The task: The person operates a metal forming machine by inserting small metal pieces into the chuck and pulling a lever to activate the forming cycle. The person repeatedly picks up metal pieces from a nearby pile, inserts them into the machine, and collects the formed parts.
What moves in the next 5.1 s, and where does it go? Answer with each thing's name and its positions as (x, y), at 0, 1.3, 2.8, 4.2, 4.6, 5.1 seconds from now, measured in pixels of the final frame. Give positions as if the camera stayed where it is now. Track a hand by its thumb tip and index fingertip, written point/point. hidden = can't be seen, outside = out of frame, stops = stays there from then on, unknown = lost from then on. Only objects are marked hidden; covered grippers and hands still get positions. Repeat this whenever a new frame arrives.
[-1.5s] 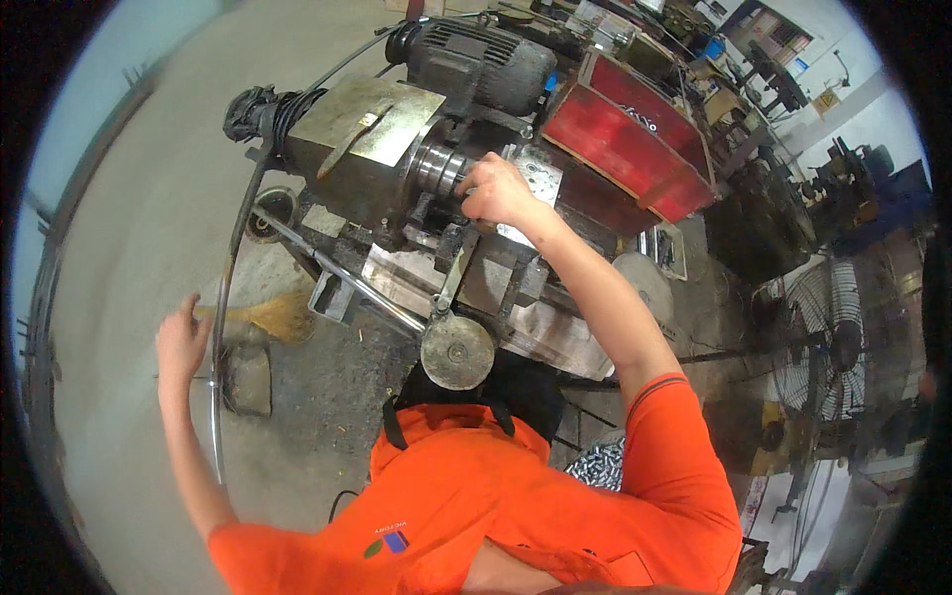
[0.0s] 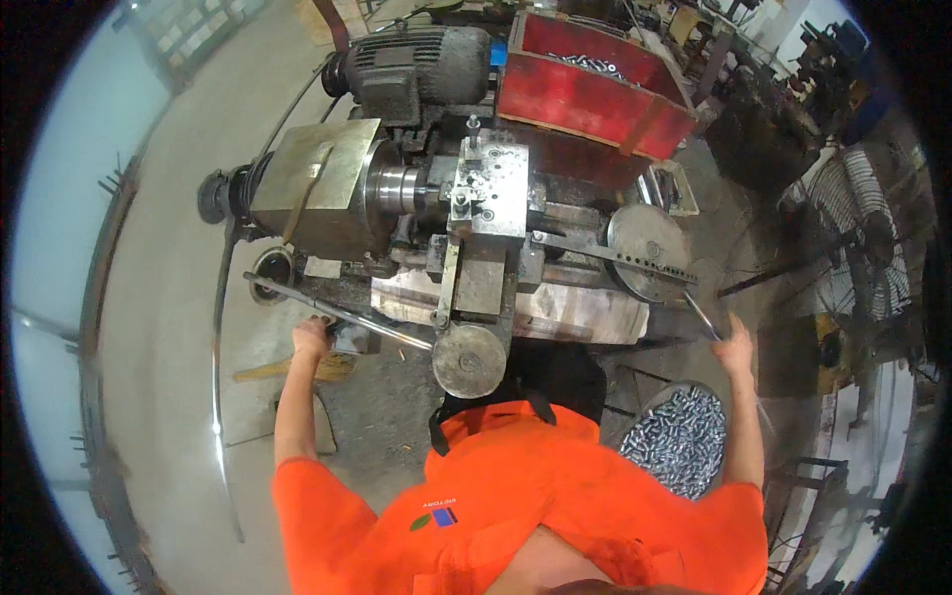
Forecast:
long curved steel lever: (220, 320) (220, 320) (220, 320) (248, 347) (242, 318) (245, 362)
steel feed lever on large disc: (717, 336) (698, 360) (732, 358) stops
small shiny metal piece: (431, 193) (431, 193) (431, 193) hidden (538, 58) hidden
left hand: (333, 335)/(327, 322) (303, 288)/(306, 289) (286, 339)/(278, 327) (274, 413)/(265, 418) (264, 399)/(249, 401) (379, 305)/(375, 285)
right hand: (718, 343)/(732, 311) (708, 398)/(717, 391) (655, 380)/(651, 358) (437, 204)/(442, 195) (547, 91)/(539, 67) (709, 228)/(705, 196)

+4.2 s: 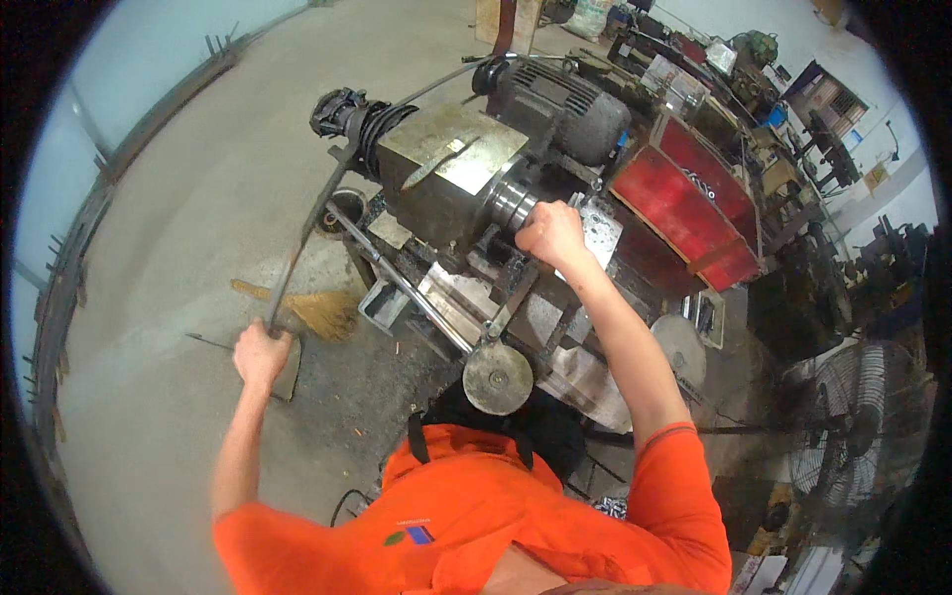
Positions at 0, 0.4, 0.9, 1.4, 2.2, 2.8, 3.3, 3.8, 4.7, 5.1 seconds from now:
long curved steel lever: (295, 260) (301, 232) (289, 271) (289, 271) (289, 271) (289, 271) (289, 271) (289, 271) (260, 224) (273, 203)
small shiny metal piece: hidden hidden hidden hidden (626, 498) (631, 385) (574, 333) (539, 220) stops
left hand: (276, 334)/(262, 334) (274, 316)/(257, 310) (434, 292)/(438, 273) (436, 276)/(432, 269) (432, 272)/(427, 266) (611, 379)/(595, 370) (571, 343)/(549, 346) (259, 269)/(265, 248) (203, 292)/(201, 279) (254, 241)/(250, 227)
right hand: (531, 233)/(537, 229) (669, 192)/(671, 169) (736, 357)/(743, 331) (614, 519)/(618, 509) (615, 508)/(619, 505) (610, 431)/(618, 395) (582, 383)/(571, 354) (540, 243)/(541, 236) (537, 244)/(532, 238) (563, 270)/(559, 243)

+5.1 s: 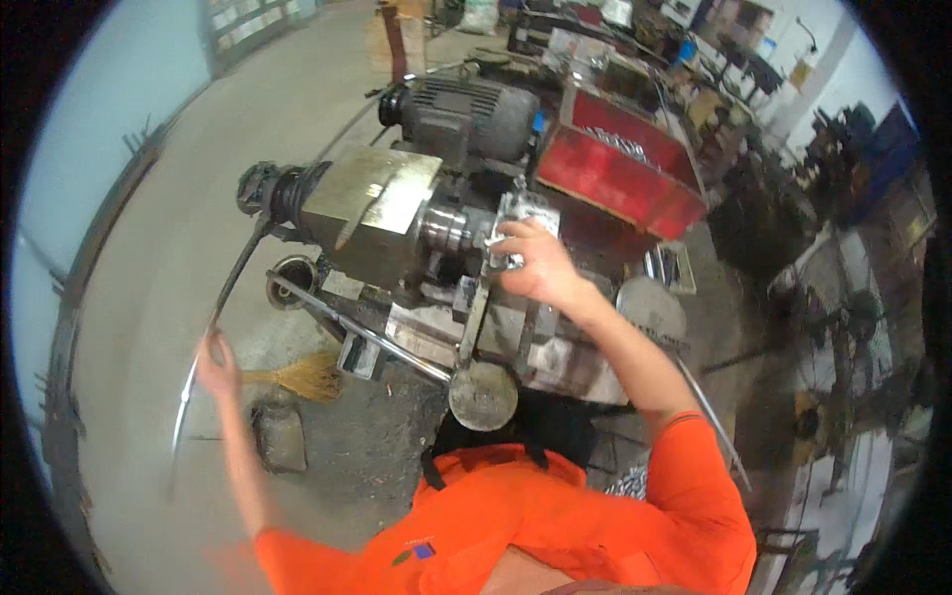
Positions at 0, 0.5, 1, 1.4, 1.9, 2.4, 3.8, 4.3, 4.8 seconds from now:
long curved steel lever: (223, 300) (232, 322) (232, 322) (232, 322) (232, 322) (232, 322) (235, 328) (255, 324) (265, 347)
steel feed lever on large disc: (714, 421) (724, 423) (676, 429) (642, 442) (678, 423) (725, 407) stops
sliding steel tool block: (528, 226) (528, 226) (516, 241) (518, 241) (518, 241) (524, 235) stops
small shiny metal piece: (482, 237) (482, 237) (482, 237) (482, 237) (482, 237) (482, 237) hidden (577, 127) hidden
left hand: (220, 339)/(211, 328) (330, 356)/(326, 348) (290, 326)/(283, 317) (316, 296)/(312, 301) (311, 300)/(311, 310) (334, 353)/(316, 346) (218, 376)/(225, 400) (264, 396)/(248, 400) (390, 319)/(381, 306)
right hand: (509, 275)/(497, 252) (690, 374)/(690, 353) (677, 470)/(684, 466) (628, 488)/(627, 477) (680, 463)/(694, 447) (670, 432)/(697, 407) (463, 257)/(464, 244) (575, 175)/(575, 148) (684, 355)/(682, 331)

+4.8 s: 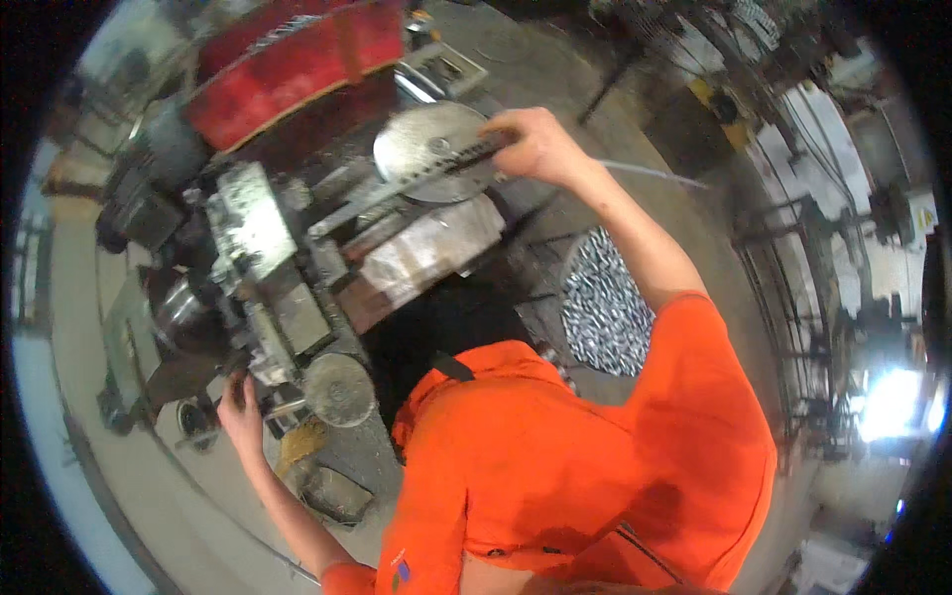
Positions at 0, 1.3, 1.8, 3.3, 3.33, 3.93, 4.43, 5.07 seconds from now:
long curved steel lever: (201, 488) (201, 488) (201, 488) (189, 505) stops
steel feed lever on large disc: (625, 168) (625, 168) (625, 168) (625, 168) (625, 168) (608, 161) (572, 247) (575, 228)
steel lever on small disc: (260, 416) (260, 416) (260, 416) (260, 416) (260, 416) (260, 416) (244, 423) (241, 426)
sliding steel tool block: (251, 220) (251, 220) (251, 220) (251, 220) (251, 220) (285, 205) (257, 226) (249, 227)
small shiny metal piece: hidden (477, 236) (326, 323) (209, 277) stops
left hand: (248, 382)/(237, 376) (275, 352)/(274, 343) (319, 342)/(321, 351) (211, 524)/(201, 526) (213, 512)/(203, 513) (273, 429)/(260, 425) (211, 423)/(214, 421) (210, 417)/(225, 425)
right hand: (504, 159)/(485, 134) (508, 270)/(481, 255) (366, 359)/(327, 356) (243, 271)/(219, 268) (253, 263)/(226, 260) (609, 164)/(599, 140) (607, 293)/(600, 275) (615, 265)/(613, 239)

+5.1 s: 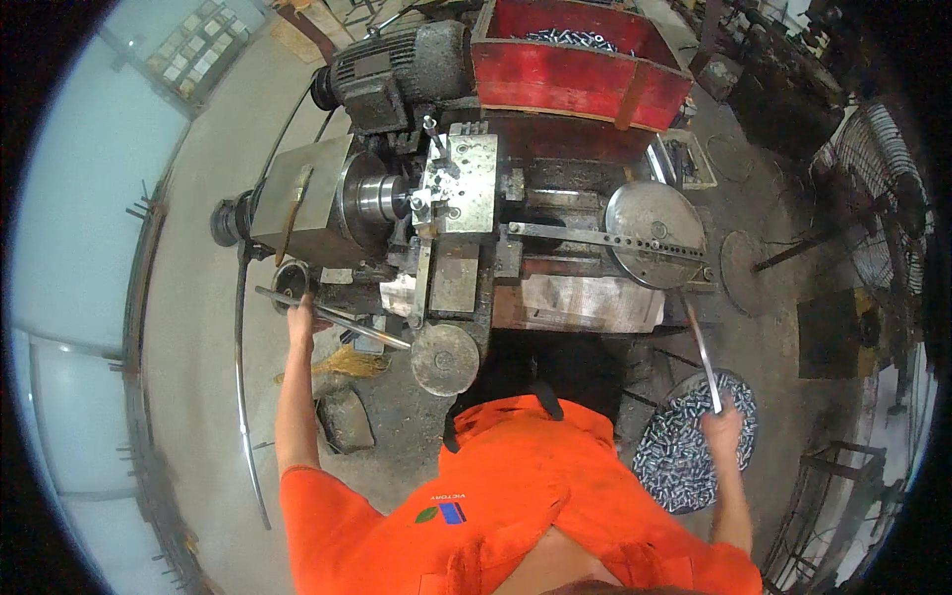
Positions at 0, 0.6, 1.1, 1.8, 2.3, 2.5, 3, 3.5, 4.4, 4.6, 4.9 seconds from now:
long curved steel lever: (238, 339) (238, 339) (238, 339) (246, 338) (236, 333) (237, 329) (250, 326) (261, 330) (260, 365) stops
steel feed lever on large disc: (707, 364) (767, 333) stops
small shiny metal piece: (409, 198) (409, 198) (409, 198) (409, 198) (409, 198) (409, 198) (434, 137) (465, 71) hidden hidden hidden
left hand: (308, 290)/(313, 305) (354, 330)/(341, 328) (375, 339)/(362, 335) (251, 382)/(243, 390) (236, 375)/(232, 381) (237, 376)/(233, 384) (262, 381)/(257, 388) (278, 386)/(266, 388) (375, 299)/(371, 294) stops
right hand: (710, 413)/(724, 391) (704, 366)/(726, 334) (694, 320)/(691, 291) (428, 155)/(407, 112) (417, 151)/(393, 96) (421, 175)/(403, 140) (406, 204)/(411, 193) (482, 113)/(480, 93) (674, 421)/(674, 407) (662, 425)/(663, 413) (662, 417)/(665, 405)

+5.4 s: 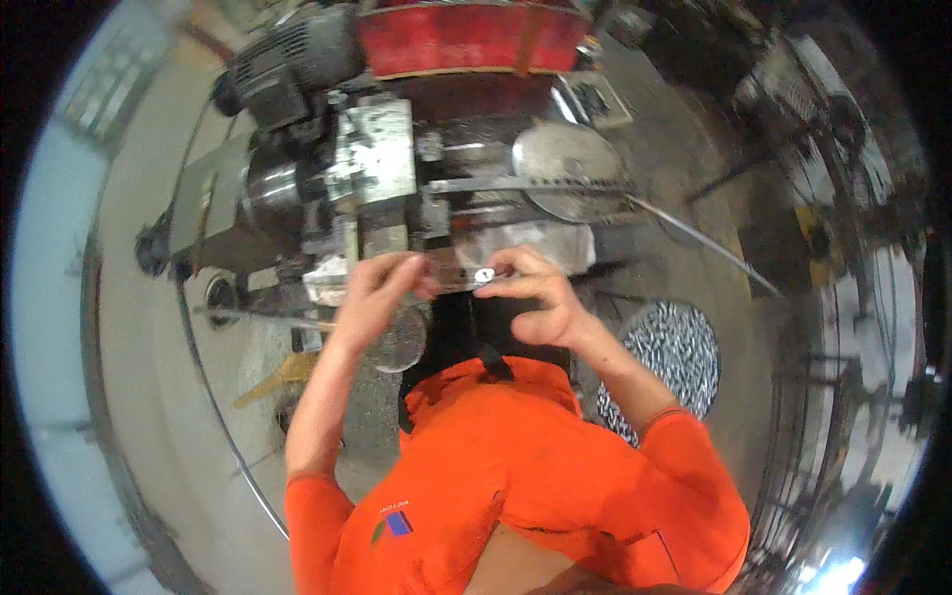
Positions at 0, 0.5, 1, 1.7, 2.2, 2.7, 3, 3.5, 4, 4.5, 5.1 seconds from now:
long curved steel lever: (208, 387) (208, 387) (208, 387) (212, 376) (185, 372) stops
steel feed lever on large disc: (708, 242) (708, 242) (708, 242) (708, 242) (708, 242) (708, 242) (708, 242) (663, 277) (616, 310) (701, 253) (706, 253)
sliding steel tool block: (375, 150) (375, 150) (375, 150) (375, 150) (375, 150) (375, 150) (375, 150) (381, 156) (377, 155) (391, 157) (398, 157)
small shiny metal piece: (483, 275) (418, 269) (356, 241) (326, 175) (340, 167) (328, 178) stops
left hand: (411, 260)/(423, 269) (403, 267)/(417, 288) (333, 268)/(332, 264) (248, 431)/(239, 435) (190, 433)/(185, 430) (311, 345)/(299, 336) (293, 342)/(287, 332) (239, 302)/(247, 308) (241, 302)/(245, 307) (239, 304)/(257, 307) (316, 325)/(312, 341)
right hand: (522, 324)/(491, 291) (439, 310)/(419, 295) (377, 267)/(359, 254) (331, 190)/(330, 185) (336, 190)/(336, 184) (523, 224)/(504, 195) (652, 245)/(649, 212) (676, 321)/(684, 302) (615, 362)/(613, 347) (705, 266)/(722, 232) (653, 284)/(660, 256)

